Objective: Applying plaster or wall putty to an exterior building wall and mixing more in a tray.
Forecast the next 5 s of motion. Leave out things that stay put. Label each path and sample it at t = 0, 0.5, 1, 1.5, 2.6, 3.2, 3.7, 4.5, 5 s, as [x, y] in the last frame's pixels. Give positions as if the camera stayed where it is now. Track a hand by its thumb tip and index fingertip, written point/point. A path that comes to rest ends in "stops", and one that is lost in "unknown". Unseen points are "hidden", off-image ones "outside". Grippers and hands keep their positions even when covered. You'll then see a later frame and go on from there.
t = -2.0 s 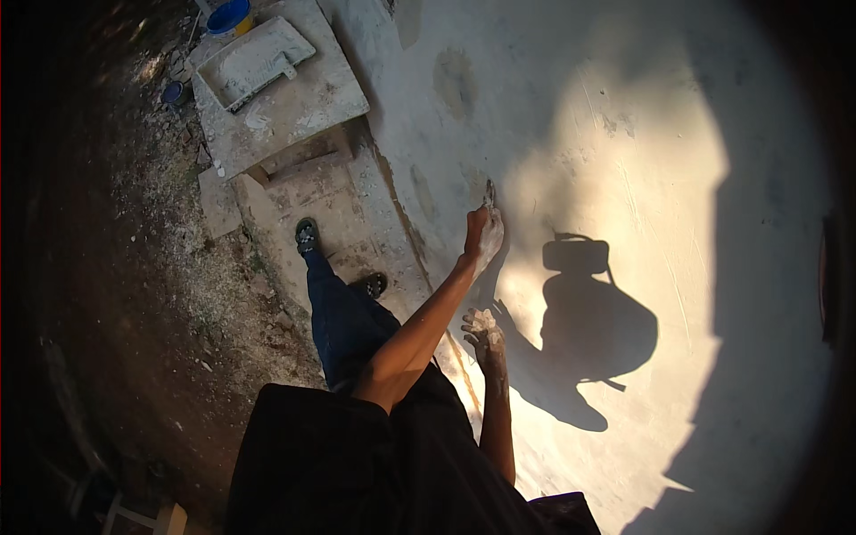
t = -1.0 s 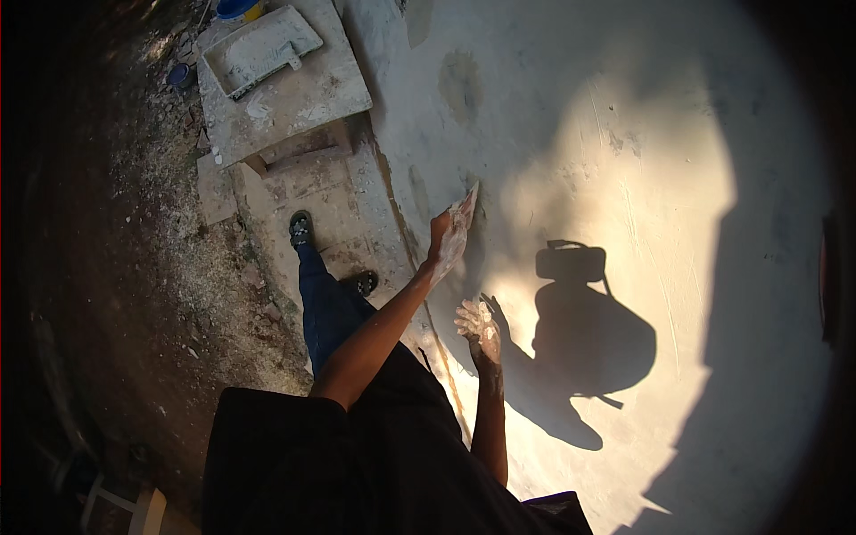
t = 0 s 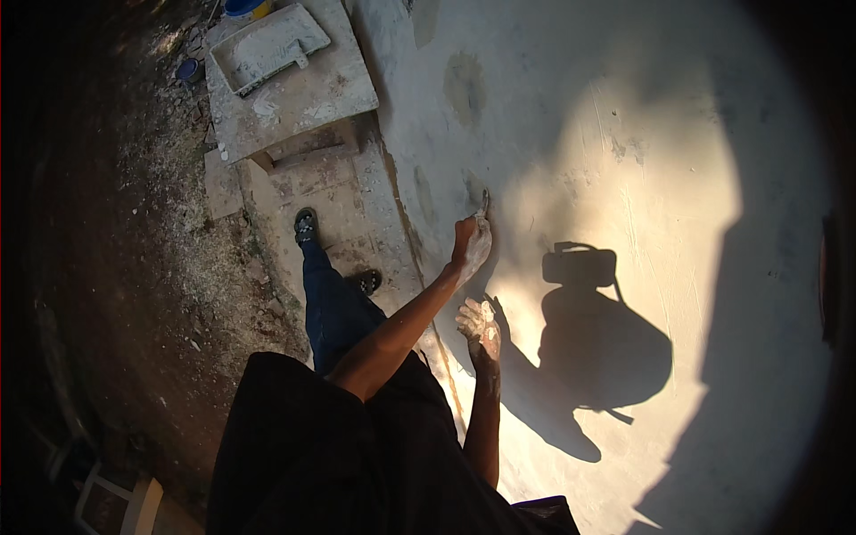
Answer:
red plaster-covered scraper: [484, 205] [466, 191] [441, 204] [492, 224] [494, 216] [487, 225] [482, 208] [485, 230] [494, 219]
left hand: [482, 220]/[481, 228] [466, 203]/[466, 213] [449, 205]/[454, 213] [478, 241]/[482, 242] [487, 239]/[490, 236] [484, 242]/[485, 241] [486, 230]/[488, 230] [475, 240]/[480, 228] [493, 244]/[492, 243]
right hand: [486, 317]/[471, 303] [486, 311]/[470, 303] [488, 308]/[471, 296] [482, 306]/[464, 297] [497, 333]/[479, 305] [494, 326]/[476, 306] [473, 315]/[471, 301] [467, 317]/[466, 304] [475, 320]/[472, 303]

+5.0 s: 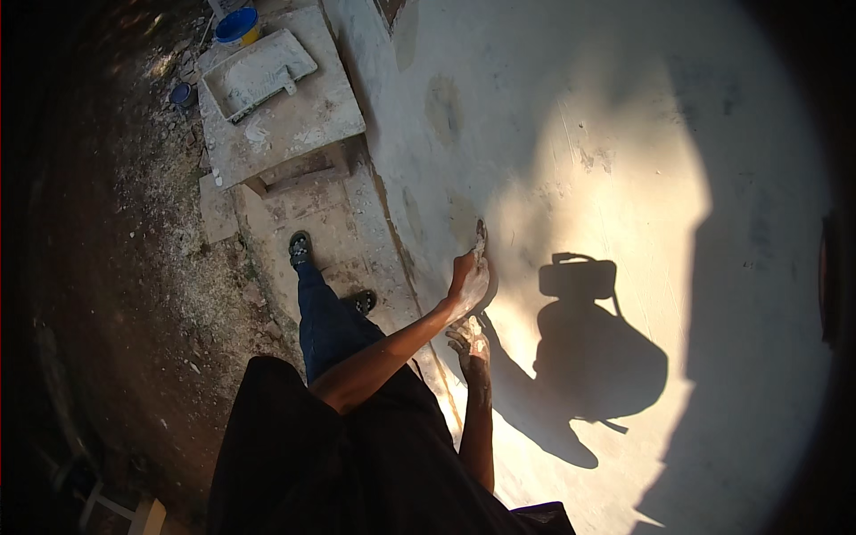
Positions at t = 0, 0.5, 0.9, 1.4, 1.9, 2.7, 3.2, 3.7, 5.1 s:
red plaster-covered scraper: [480, 235] [468, 218] [433, 216] [432, 218] [437, 232] [451, 209] [439, 208] [423, 218] [475, 231]
left hand: [480, 259]/[479, 259] [472, 239]/[472, 243] [442, 220]/[443, 225] [437, 222]/[446, 211] [445, 240]/[448, 223] [456, 228]/[457, 221] [443, 218]/[445, 214] [442, 227]/[446, 215] [478, 255]/[472, 224]
right hand: [465, 334]/[462, 318] [475, 330]/[461, 319] [472, 327]/[459, 315] [477, 317]/[461, 309] [503, 302]/[497, 292] [536, 216]/[525, 208] [540, 183]/[527, 177] [558, 218]/[547, 210] [527, 194]/[520, 190]

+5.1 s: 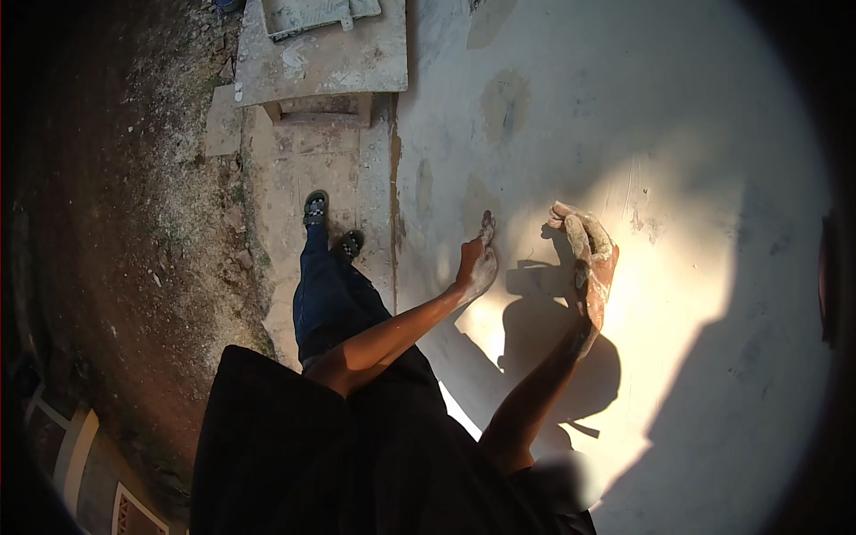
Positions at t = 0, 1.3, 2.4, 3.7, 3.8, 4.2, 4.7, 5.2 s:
red plaster-covered scraper: [487, 226] [517, 234] [504, 189] [504, 225] [494, 238] [474, 208] [450, 199] [438, 206]
left hand: [482, 250]/[486, 219] [500, 251]/[501, 246] [509, 200]/[508, 190] [494, 250]/[491, 246] [484, 248]/[490, 235] [472, 229]/[476, 221] [448, 210]/[447, 212] [442, 215]/[447, 216]
right hand: [571, 219]/[562, 211] [572, 224]/[561, 213] [582, 227]/[566, 215] [565, 256]/[550, 241] [566, 256]/[550, 239] [574, 251]/[559, 234] [568, 255]/[552, 236] [576, 252]/[558, 231]

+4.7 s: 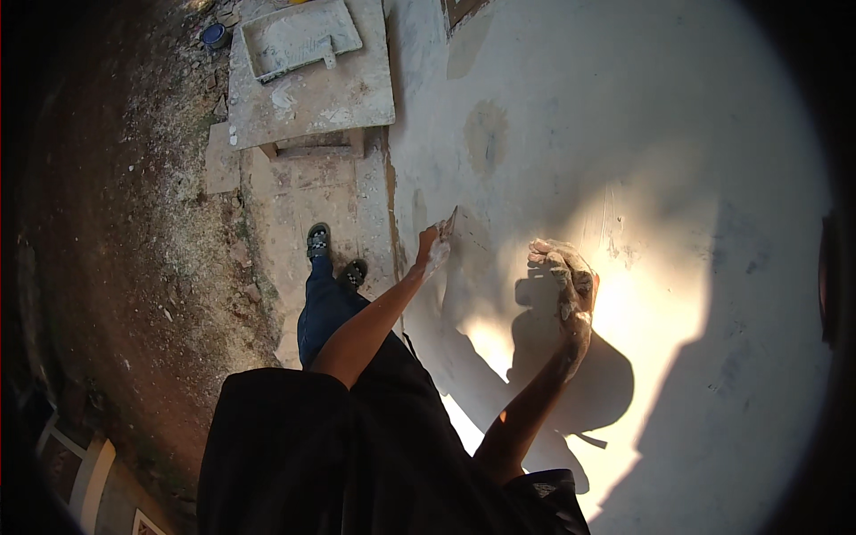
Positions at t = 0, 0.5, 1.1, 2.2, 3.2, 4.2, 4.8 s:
red plaster-covered scraper: [448, 223] [437, 232] [431, 228] [480, 247] [441, 246] [502, 238] [452, 245]
left hand: [447, 234]/[446, 236] [441, 240]/[446, 241] [437, 243]/[445, 233] [472, 261]/[478, 257] [446, 258]/[450, 249] [489, 260]/[494, 256] [446, 256]/[450, 261]
right hand: [555, 271]/[540, 254] [563, 267]/[546, 248] [572, 257]/[553, 239] [557, 270]/[540, 251] [551, 270]/[538, 257] [554, 266]/[542, 258] unknown

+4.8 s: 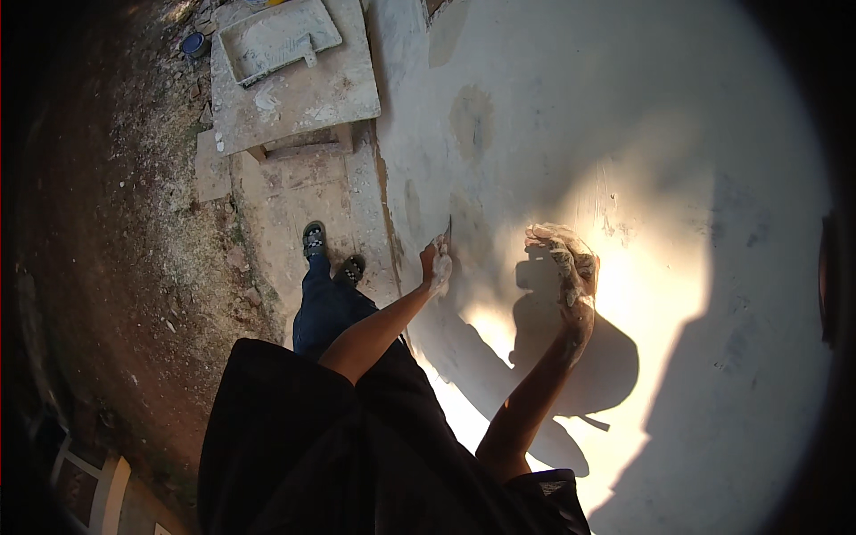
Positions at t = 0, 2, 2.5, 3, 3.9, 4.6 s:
red plaster-covered scraper: [447, 233] [468, 246] [450, 226] [424, 220] [441, 218] [439, 208]
left hand: [441, 244]/[446, 248] [470, 263]/[470, 252] [451, 236]/[453, 245] [430, 225]/[435, 218] [442, 225]/[444, 225] [445, 216]/[446, 213]

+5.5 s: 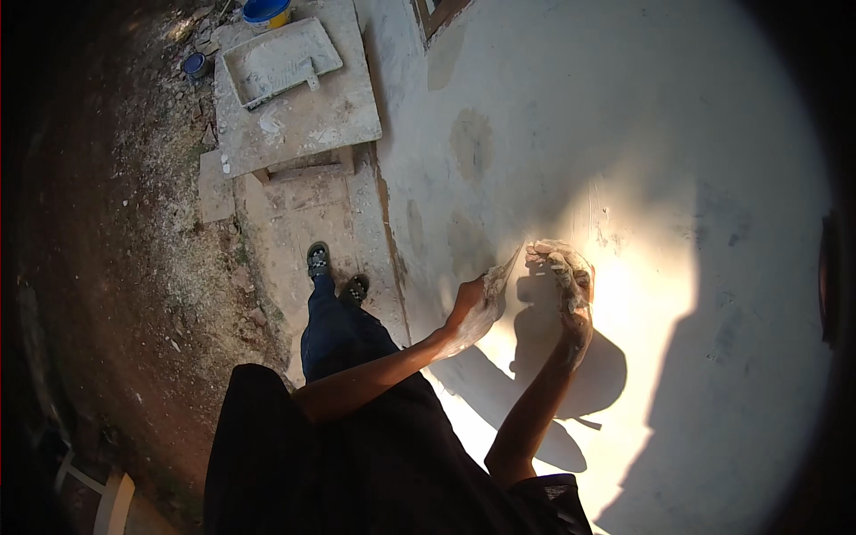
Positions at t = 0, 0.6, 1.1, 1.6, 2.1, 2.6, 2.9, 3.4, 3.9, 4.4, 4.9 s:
red plaster-covered scraper: [503, 272] [425, 225] [307, 152] [288, 90] [274, 74] [292, 62] [288, 61] [268, 62] [256, 73] [258, 80] [248, 73]
white plaster mixing tray: [281, 62] [281, 62] [281, 62] [281, 62] [281, 62] [277, 64] [297, 89] [304, 91] [302, 92] stops
left hand: [492, 279]/[499, 269] [416, 235]/[418, 233] [294, 172]/[293, 160] [278, 122]/[271, 102] [271, 112]/[268, 105] [242, 91]/[235, 88] [248, 110]/[246, 111] [260, 117]/[248, 118] [256, 119]/[247, 118] [244, 118]/[246, 120] [239, 116]/[244, 116]
right hand: [558, 266]/[543, 259] [544, 259]/[529, 251] [400, 201]/[388, 191] [301, 110]/[293, 114] [285, 67]/[283, 72] [303, 57]/[306, 58] [302, 51]/[305, 52] [269, 55]/[275, 53] [252, 67]/[265, 67] [257, 76]/[264, 71] [242, 71]/[253, 71]

